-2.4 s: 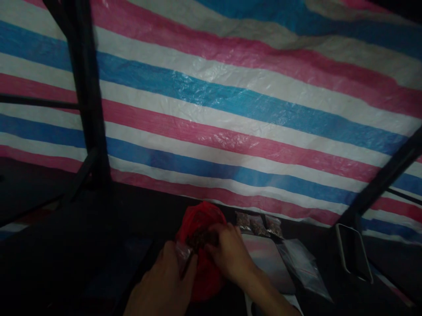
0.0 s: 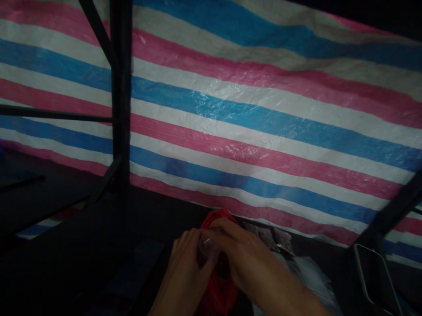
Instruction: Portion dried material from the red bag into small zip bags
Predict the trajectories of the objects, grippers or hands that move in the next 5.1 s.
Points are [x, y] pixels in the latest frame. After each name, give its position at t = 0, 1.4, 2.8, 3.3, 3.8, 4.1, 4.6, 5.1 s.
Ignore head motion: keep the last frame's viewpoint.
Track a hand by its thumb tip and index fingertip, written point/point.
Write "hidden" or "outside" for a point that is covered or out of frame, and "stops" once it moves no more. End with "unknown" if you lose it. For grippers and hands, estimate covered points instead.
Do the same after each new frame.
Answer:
small clear zip bag: [205, 248] [189, 246] [190, 249] [190, 249] [188, 245] [193, 247] [199, 250] [201, 243]
small clear plastic scoop: hidden [219, 249] hidden hidden [223, 260] [220, 250] [222, 251] [224, 252]
left hand: [213, 244]/[213, 244] [202, 239]/[197, 237] [201, 250]/[201, 245] [200, 251]/[197, 251] [201, 239]/[199, 239] [205, 242]/[205, 247] [208, 246]/[210, 243] [213, 245]/[215, 229]
right hand: [233, 255]/[193, 238] [226, 261]/[218, 244] [234, 259]/[215, 248] [231, 274]/[209, 261] [221, 279]/[211, 260] [222, 261]/[220, 244] [215, 251]/[190, 246] [224, 244]/[191, 239]

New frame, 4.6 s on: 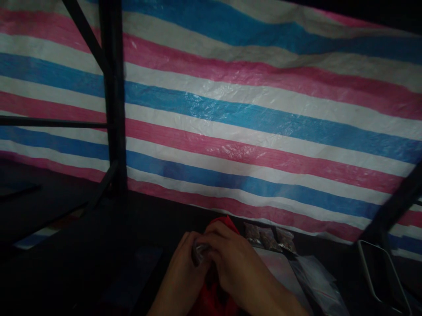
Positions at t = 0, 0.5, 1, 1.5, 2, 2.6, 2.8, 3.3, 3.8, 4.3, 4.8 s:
small clear zip bag: [198, 254] [199, 247] [182, 235] [185, 249] [186, 244] [189, 243] [188, 241] [209, 241] [276, 263] [275, 268] [275, 268]
small clear plastic scoop: [221, 254] [223, 255] [225, 256] [222, 256] [219, 256] [213, 233] [211, 225] [221, 241] [231, 259] stops
left hand: [207, 249]/[209, 246] [211, 248]/[213, 231] [192, 233]/[190, 223] [203, 253]/[198, 244] [204, 240]/[197, 237] [200, 239]/[200, 231] [198, 235]/[196, 230] [211, 247]/[204, 215] [227, 249]/[220, 221] [217, 241]/[215, 226] unknown
right hand: [214, 255]/[188, 251] [222, 247]/[187, 243] [239, 264]/[215, 248] [224, 273]/[207, 262] [224, 264]/[210, 249] [211, 244]/[182, 230] [221, 232]/[205, 217] [220, 235]/[211, 235] [287, 249]/[284, 262] [312, 261]/[301, 261] [330, 275]/[319, 278]

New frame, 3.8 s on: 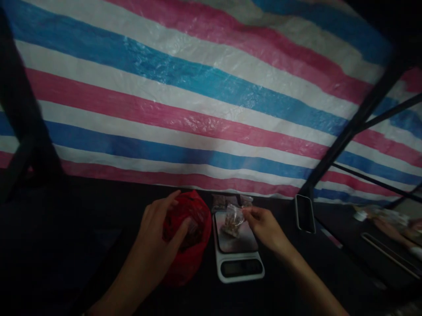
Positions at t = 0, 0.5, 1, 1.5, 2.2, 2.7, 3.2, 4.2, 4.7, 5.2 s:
small clear zip bag: [233, 220] [233, 225] [233, 225] [233, 225] [221, 227] [197, 229] [195, 236] [232, 236] stops
left hand: [186, 216]/[179, 193] [174, 211]/[175, 199] unknown
right hand: [241, 208]/[239, 218] [260, 214]/[254, 216] [271, 221]/[265, 225] [258, 219]/[253, 218] [226, 208]/[221, 208] [187, 213]/[177, 207] [185, 215]/[176, 211] [242, 217]/[242, 214] [272, 228]/[268, 227] [272, 227]/[266, 227]

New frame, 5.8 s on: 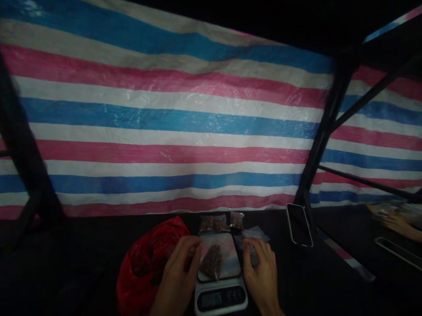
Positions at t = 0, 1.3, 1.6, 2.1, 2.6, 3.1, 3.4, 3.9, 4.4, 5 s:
small clear zip bag: [212, 261] hidden [160, 217] [151, 220] [144, 220] [169, 229] [167, 226] [152, 221] [157, 224] [158, 224]
right hand: [246, 245]/[242, 244] [177, 248]/[166, 249] [185, 249]/[164, 254] [179, 255]/[154, 258] [175, 251]/[154, 251] [178, 218]/[162, 213] [178, 215]/[159, 210] [170, 260]/[140, 258] [176, 223]/[165, 211] [171, 225]/[166, 212]

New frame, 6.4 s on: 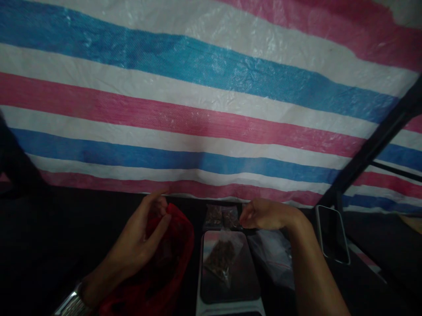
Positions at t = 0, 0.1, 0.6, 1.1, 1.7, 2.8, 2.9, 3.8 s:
small clear zip bag: [222, 257] [222, 257] [221, 257] [200, 232] [195, 195] [149, 219] [143, 221] [248, 200]
left hand: [167, 212]/[168, 193] [169, 212]/[171, 194] [166, 211]/[168, 196] [185, 219]/[186, 205] [193, 179]/[196, 186] [150, 189]/[164, 198] [142, 183]/[157, 193] [255, 170]/[253, 166]
right hand: [246, 228]/[240, 229] [244, 230]/[238, 231] [234, 242]/[231, 241] [205, 228]/[206, 228] [204, 172]/[211, 161] [164, 190]/[168, 166] [163, 184]/[171, 162] [275, 274]/[262, 242]

